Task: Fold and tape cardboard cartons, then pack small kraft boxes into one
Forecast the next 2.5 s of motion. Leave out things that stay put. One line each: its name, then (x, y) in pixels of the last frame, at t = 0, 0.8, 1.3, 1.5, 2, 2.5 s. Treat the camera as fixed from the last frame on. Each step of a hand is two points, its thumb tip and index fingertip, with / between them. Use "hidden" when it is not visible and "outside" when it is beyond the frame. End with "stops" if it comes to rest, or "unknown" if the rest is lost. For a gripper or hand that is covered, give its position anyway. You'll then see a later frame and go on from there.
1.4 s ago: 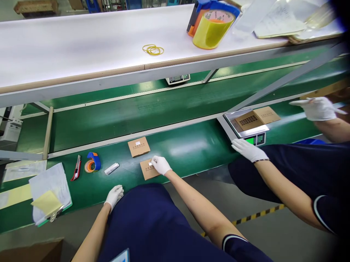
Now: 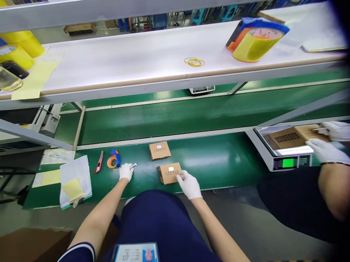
small white label strip: (132, 166) (130, 178) (134, 178) (136, 180) (142, 181) (149, 179)
left hand: (133, 169)/(133, 166) (129, 183)/(129, 174) (133, 180)/(134, 178) (136, 181)/(136, 181) (143, 182)/(142, 183) (148, 178)/(147, 180)
right hand: (178, 175)/(178, 174) (138, 182)/(135, 174) (141, 179)/(139, 179) (143, 180)/(142, 181) (147, 181)/(148, 183) (157, 178)/(156, 179)

